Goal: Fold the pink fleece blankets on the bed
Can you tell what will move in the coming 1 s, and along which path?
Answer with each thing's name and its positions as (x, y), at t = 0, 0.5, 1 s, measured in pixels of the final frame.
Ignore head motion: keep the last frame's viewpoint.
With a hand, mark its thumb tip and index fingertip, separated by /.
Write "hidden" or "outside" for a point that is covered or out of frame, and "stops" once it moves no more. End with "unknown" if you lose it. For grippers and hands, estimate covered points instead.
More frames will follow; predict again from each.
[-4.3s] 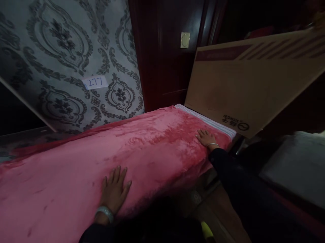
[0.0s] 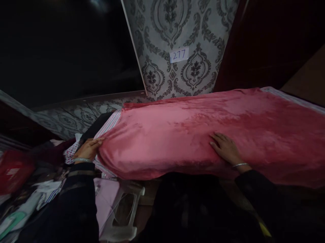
right hand: (211, 141)/(209, 135) (185, 143)/(184, 132) (180, 136)/(178, 136)

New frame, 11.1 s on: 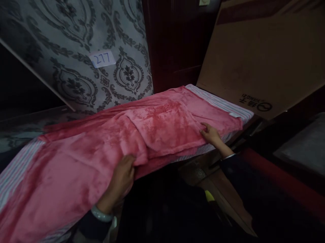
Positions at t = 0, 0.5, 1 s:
right hand: (199, 130)/(199, 124) (191, 139)/(193, 136) (191, 137)/(194, 138)

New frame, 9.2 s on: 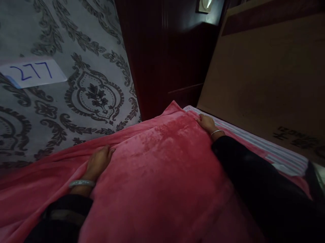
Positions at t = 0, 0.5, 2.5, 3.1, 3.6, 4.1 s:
pink fleece blanket: (142, 179) (137, 186) (123, 234) (143, 214) (144, 216) outside
right hand: (196, 119)/(198, 118) (231, 135)/(233, 137) outside outside outside outside

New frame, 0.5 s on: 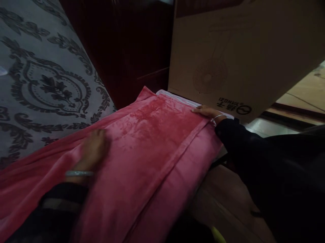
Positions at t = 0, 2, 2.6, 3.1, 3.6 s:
pink fleece blanket: (124, 169) (113, 196) (130, 183) (131, 184) outside
right hand: (191, 111)/(193, 113) (138, 218)/(129, 206) (130, 226)/(126, 209) (132, 222)/(127, 207) (131, 222)/(126, 207)

